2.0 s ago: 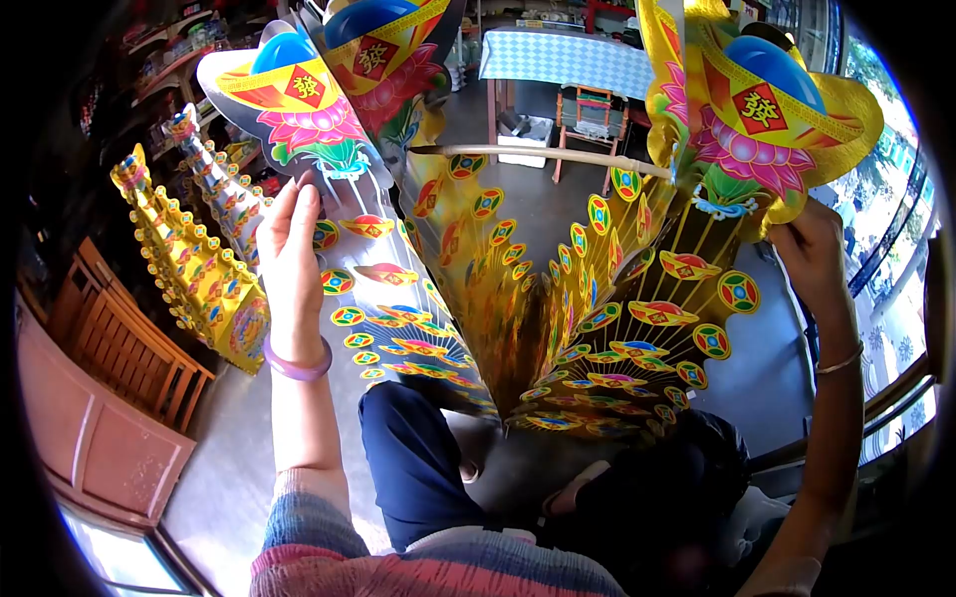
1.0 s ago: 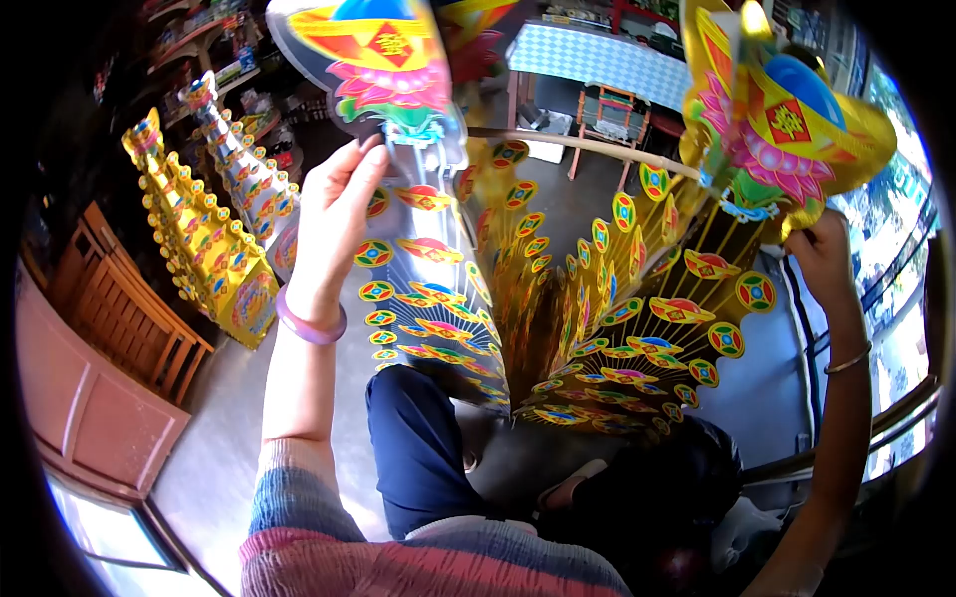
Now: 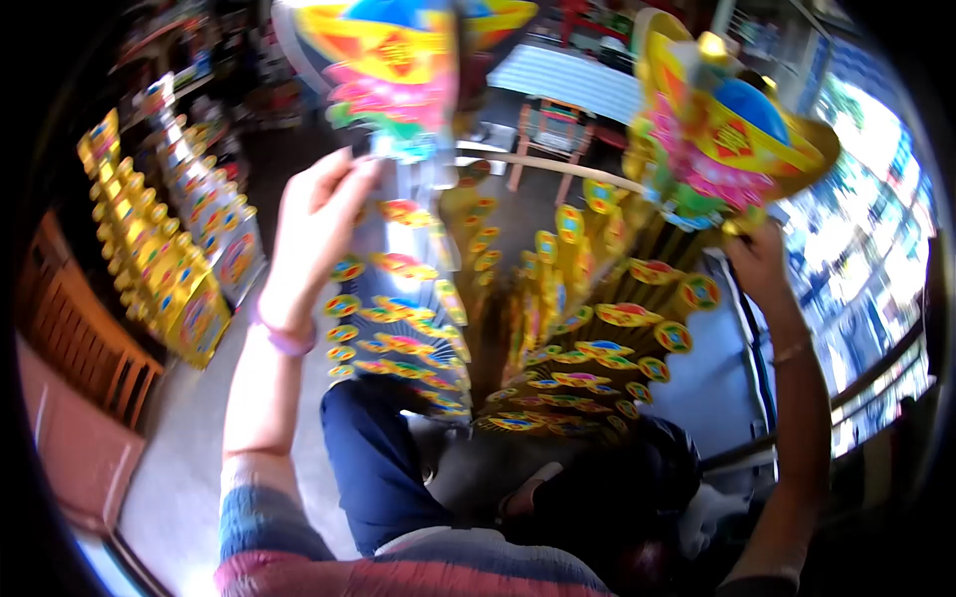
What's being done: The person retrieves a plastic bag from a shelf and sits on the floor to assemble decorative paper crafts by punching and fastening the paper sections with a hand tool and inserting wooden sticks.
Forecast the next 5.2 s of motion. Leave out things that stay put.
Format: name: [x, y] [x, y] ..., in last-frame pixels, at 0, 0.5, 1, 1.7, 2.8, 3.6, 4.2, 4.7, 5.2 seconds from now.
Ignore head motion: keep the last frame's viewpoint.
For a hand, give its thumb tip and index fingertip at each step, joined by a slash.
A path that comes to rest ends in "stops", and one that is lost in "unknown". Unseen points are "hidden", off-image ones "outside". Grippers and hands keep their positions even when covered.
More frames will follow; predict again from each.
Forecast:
silver paper tower with ingot top: [406, 272] [402, 271] [402, 269] [409, 271] [428, 261] [428, 261] [456, 291] [418, 276] [410, 282]
gold paper tower with ingot top: [627, 291] [591, 293] [591, 296] [616, 304] [604, 298] [599, 299] [591, 312] [619, 300] [625, 308]
long wooden stick: [553, 166] [575, 163] [571, 164] [572, 166] [564, 160] [572, 162] [596, 191] [564, 173] [546, 176]
left hand: [373, 169]/[380, 175] [343, 168]/[354, 161] [349, 168]/[362, 162] [373, 169]/[381, 158] [613, 275]/[589, 184] [670, 252]/[665, 205] [471, 214]/[477, 172] [390, 129]/[400, 114] [371, 139]/[380, 132]
right hand: [725, 233]/[721, 225] [711, 230]/[704, 216] [713, 230]/[704, 218] [721, 228]/[717, 226] [724, 223]/[725, 206] [721, 229]/[717, 216] [698, 238]/[695, 216] [708, 223]/[698, 210] [704, 216]/[698, 217]

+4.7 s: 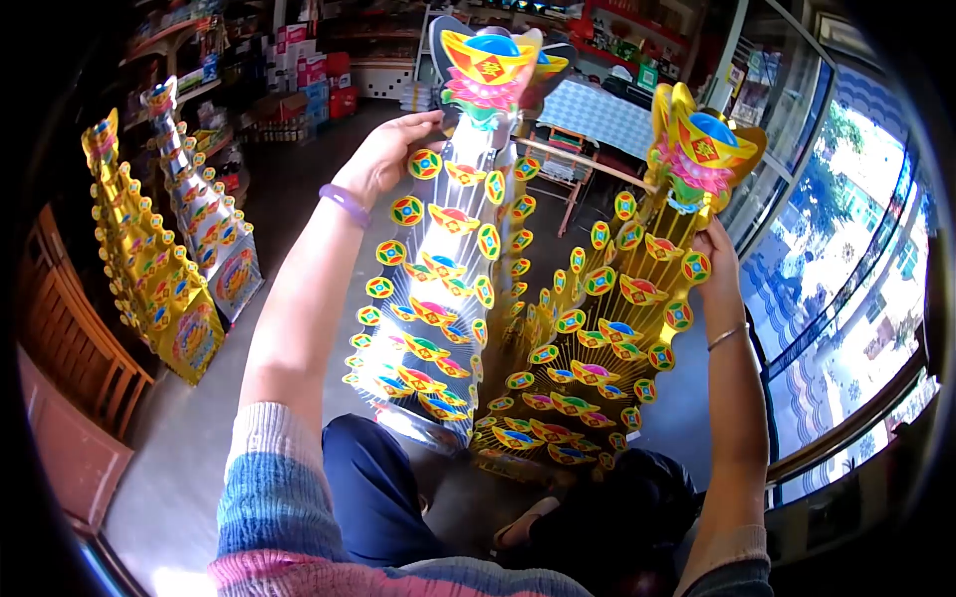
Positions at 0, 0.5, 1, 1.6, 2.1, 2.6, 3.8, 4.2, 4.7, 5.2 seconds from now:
silver paper tower with ingot top: [439, 269] [434, 270] [439, 277] [435, 299] [433, 297] [433, 297] [433, 297] [450, 285] stops
gold paper tower with ingot top: [627, 306] [609, 306] [606, 315] [593, 350] [615, 294] stops
long wooden stick: [586, 161] [570, 161] [567, 165] [569, 170] stops
wooden-handled awl tool: hidden hidden hidden hidden hidden hidden hidden [569, 268] [484, 199] [472, 196]
left hand: [429, 122]/[437, 113] [415, 124]/[422, 121] [423, 136]/[428, 130] [405, 142]/[414, 135] [328, 252]/[327, 241] [328, 335]/[330, 324] [368, 229]/[359, 207] [456, 148]/[444, 139] [445, 155]/[440, 139] [445, 158]/[436, 142]
right hand: [708, 212]/[698, 202] [703, 207]/[698, 209] [695, 210]/[681, 204] [709, 241]/[697, 230] [722, 421]/[718, 412] [626, 566]/[626, 561] [657, 522]/[662, 514] [571, 284]/[578, 234] [488, 220]/[483, 181] [480, 219]/[473, 182]

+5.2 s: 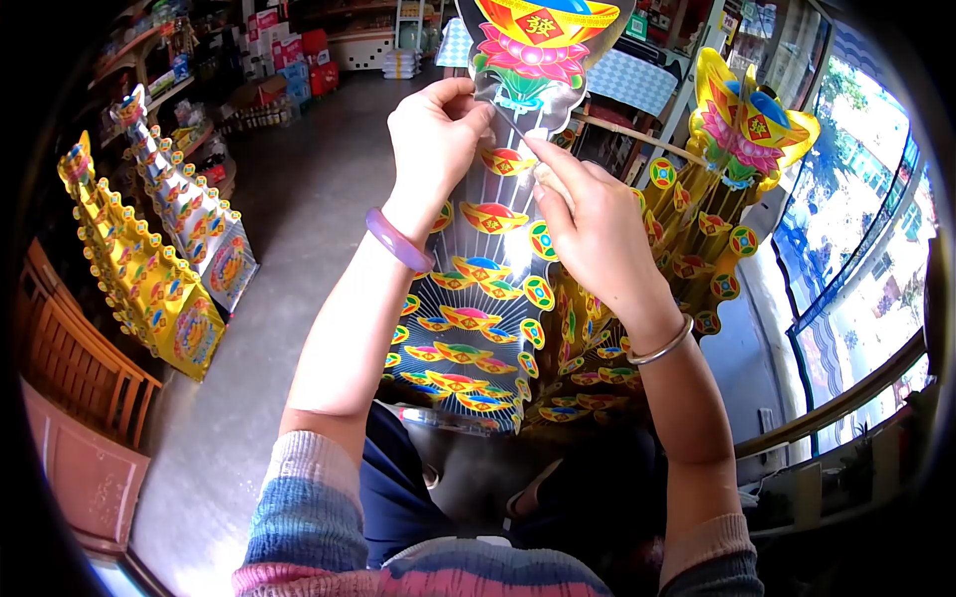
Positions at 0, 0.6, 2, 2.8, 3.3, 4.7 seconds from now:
silver paper tower with ingot top: [482, 260] [483, 260] [477, 258] [479, 259] [485, 239] [485, 239]
gold paper tower with ingot top: [681, 269] [681, 269] [681, 269] [681, 269] [681, 269] [672, 293]
wooden-handled awl tool: [538, 161] [535, 160] [531, 144] [524, 147] [646, 187] [719, 211]
left hand: [489, 109]/[474, 90] [482, 107]/[477, 89] [474, 104]/[470, 89] [476, 108]/[464, 91] [628, 228]/[630, 175] [703, 220]/[715, 196]
right hand: [550, 191]/[539, 143] [546, 187]/[537, 147] [533, 166]/[525, 130] [530, 166]/[525, 127] [621, 197]/[623, 178] [734, 193]/[741, 185]

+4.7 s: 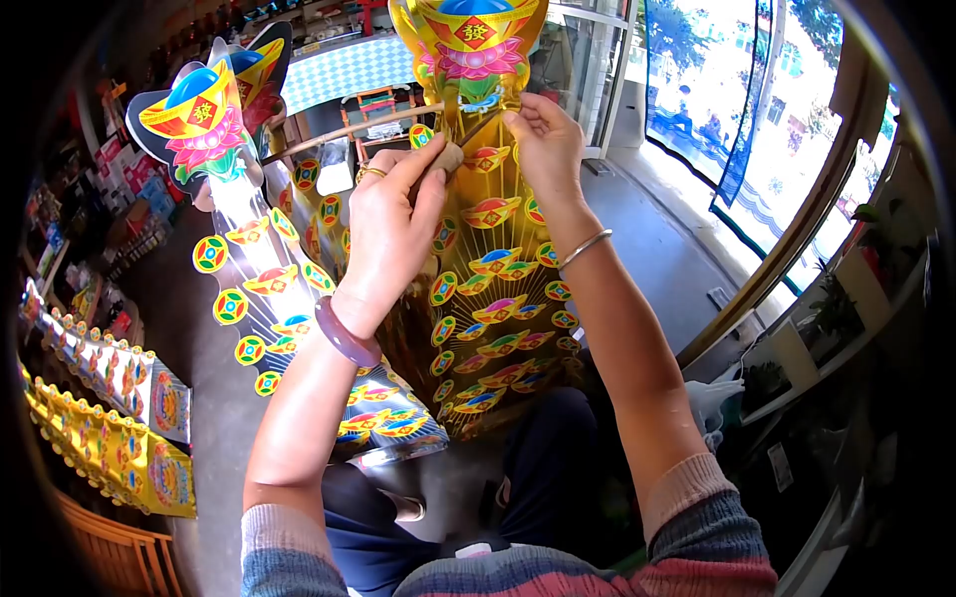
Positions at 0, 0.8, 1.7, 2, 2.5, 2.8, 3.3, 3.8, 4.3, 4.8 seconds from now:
silver paper tower with ingot top: [284, 306] [284, 306] [284, 306] [284, 306] [284, 306] [284, 306] [284, 306] [284, 306] [344, 395] [350, 404]
gold paper tower with ingot top: [493, 251] [495, 251] [494, 256] [495, 257] [496, 254] [494, 255] [436, 373] stops
wooden-handled awl tool: [453, 151] [452, 148] [450, 140] [455, 144] [459, 141] [458, 146] [384, 301] [380, 450] [348, 474] [342, 471]
left hand: [436, 173]/[439, 138] [435, 168]/[439, 135] [436, 162]/[442, 132] [442, 162]/[452, 127] [449, 157]/[450, 128] [449, 164]/[450, 133] [376, 331]/[365, 304] [350, 468]/[335, 455] [312, 453]/[308, 450] [312, 455]/[308, 448]
right hand: [506, 113]/[514, 99] [507, 116]/[514, 100] [510, 116]/[515, 101] [509, 114]/[516, 101] [510, 115]/[517, 102] [509, 115]/[517, 105] [518, 217]/[509, 205] [381, 456]/[369, 438] [351, 480]/[343, 466] [345, 478]/[339, 466]

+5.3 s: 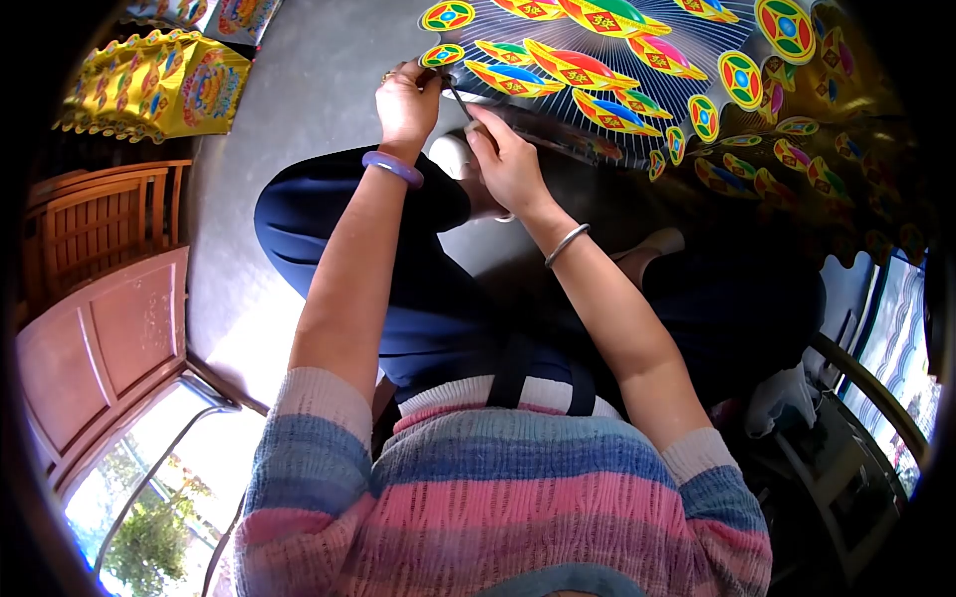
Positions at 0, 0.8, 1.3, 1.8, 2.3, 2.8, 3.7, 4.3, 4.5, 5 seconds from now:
silver paper tower with ingot top: [583, 48] [590, 59] [591, 57] [591, 58] [590, 61] [586, 64] [583, 67] [587, 65] [581, 57] outside
wooden-handled awl tool: [472, 125] [468, 125] [464, 122] [467, 117] [470, 132] [470, 130] [466, 128] [463, 140] [492, 178] [702, 224]
left hand: [437, 78]/[435, 69] [437, 77]/[437, 67] [438, 75]/[434, 68] [436, 76]/[432, 72] [438, 78]/[433, 72] [439, 79]/[433, 73] [438, 79]/[434, 76] [435, 77]/[432, 69] [431, 59]/[428, 50] [529, 97]/[525, 82]
right hand: [470, 137]/[471, 113] [464, 126]/[465, 108] [464, 120]/[458, 107] [464, 129]/[467, 104] [469, 142]/[472, 119] [468, 137]/[472, 116] [462, 131]/[466, 113] [461, 152]/[466, 131] [490, 194]/[490, 172] [689, 235]/[698, 201]

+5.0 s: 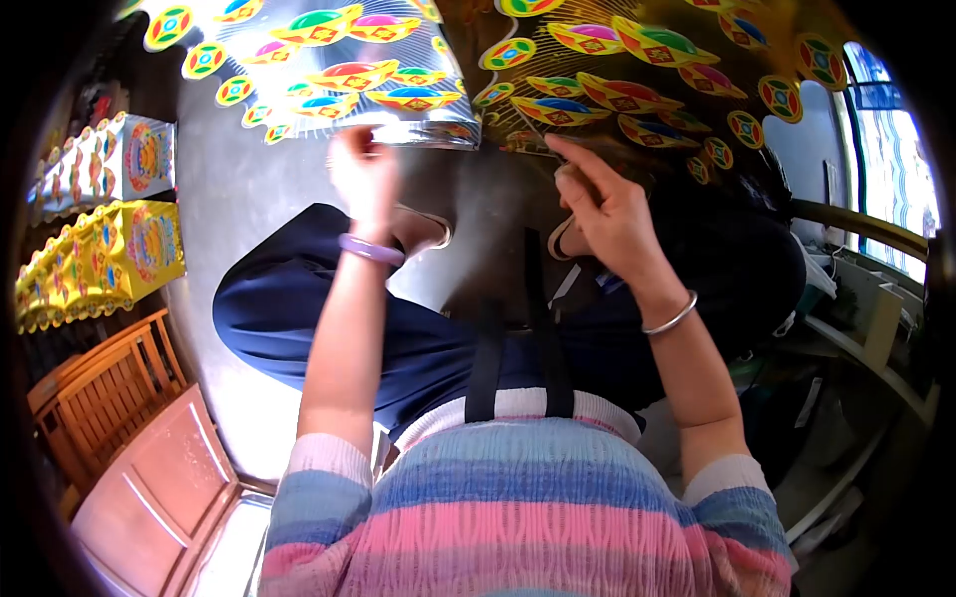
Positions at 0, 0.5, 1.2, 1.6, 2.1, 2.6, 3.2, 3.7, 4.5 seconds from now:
gold paper tower with ingot top: [635, 60] [624, 88] [602, 101] [601, 102] [600, 102] [599, 98] [601, 96] [587, 99] [586, 108]
wooden-handled awl tool: [565, 169] [514, 142] [482, 132] [479, 130] [478, 129] [474, 126] [466, 124] [473, 124] [463, 124]
left hand: [373, 141]/[363, 130] [468, 128]/[464, 122] [445, 127]/[438, 117] [446, 126]/[440, 115] [443, 125]/[438, 117] [442, 123]/[441, 113] [440, 121]/[440, 112] [432, 116]/[425, 108] [431, 119]/[426, 110]
right hand: [555, 187]/[549, 148] [535, 175]/[526, 150] [505, 162]/[495, 141] [500, 162]/[491, 139] [499, 159]/[490, 137] [497, 152]/[484, 131] [486, 143]/[477, 127] [499, 154]/[488, 136] [483, 153]/[476, 133]

